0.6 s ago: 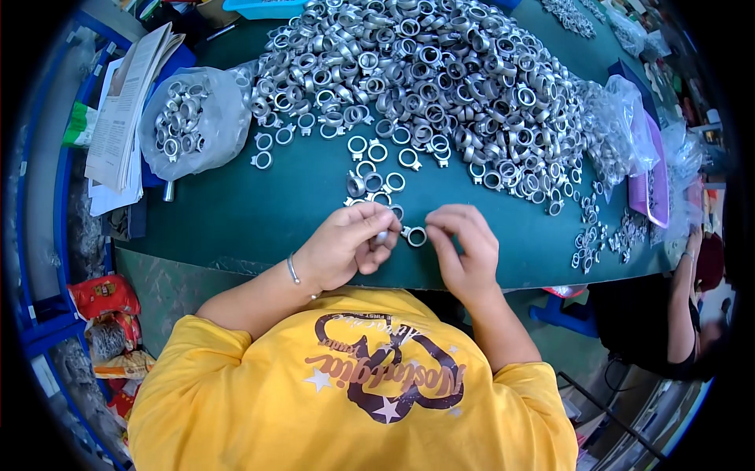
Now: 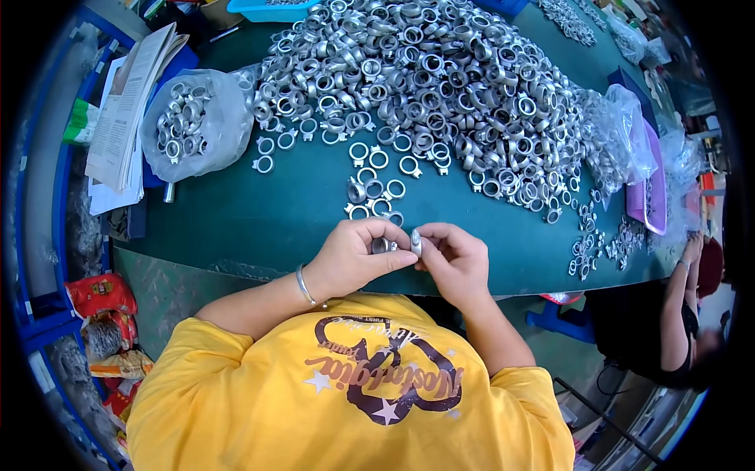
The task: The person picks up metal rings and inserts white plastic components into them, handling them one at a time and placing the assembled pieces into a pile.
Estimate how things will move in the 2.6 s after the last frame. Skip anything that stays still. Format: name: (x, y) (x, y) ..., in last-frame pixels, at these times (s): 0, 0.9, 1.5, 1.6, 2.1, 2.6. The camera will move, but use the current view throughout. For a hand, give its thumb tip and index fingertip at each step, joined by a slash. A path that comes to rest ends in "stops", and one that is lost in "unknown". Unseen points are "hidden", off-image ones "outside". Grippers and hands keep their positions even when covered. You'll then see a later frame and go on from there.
silver metal ring: (394, 219) (392, 218) (406, 211) (413, 217) (405, 220) (412, 227)
small bunch of metal rings: (382, 246) (364, 257) (366, 222) (368, 224) (366, 230) (365, 234)
left hand: (409, 258)/(409, 249) (380, 233)/(380, 239) (392, 226)/(392, 219) (397, 224)/(398, 221) (400, 236)/(399, 230) (394, 233)/(397, 224)
right hand: (423, 239)/(417, 232) (405, 222)/(408, 216) (408, 225)/(413, 206) (415, 228)/(422, 206) (416, 237)/(420, 228) (414, 240)/(416, 221)

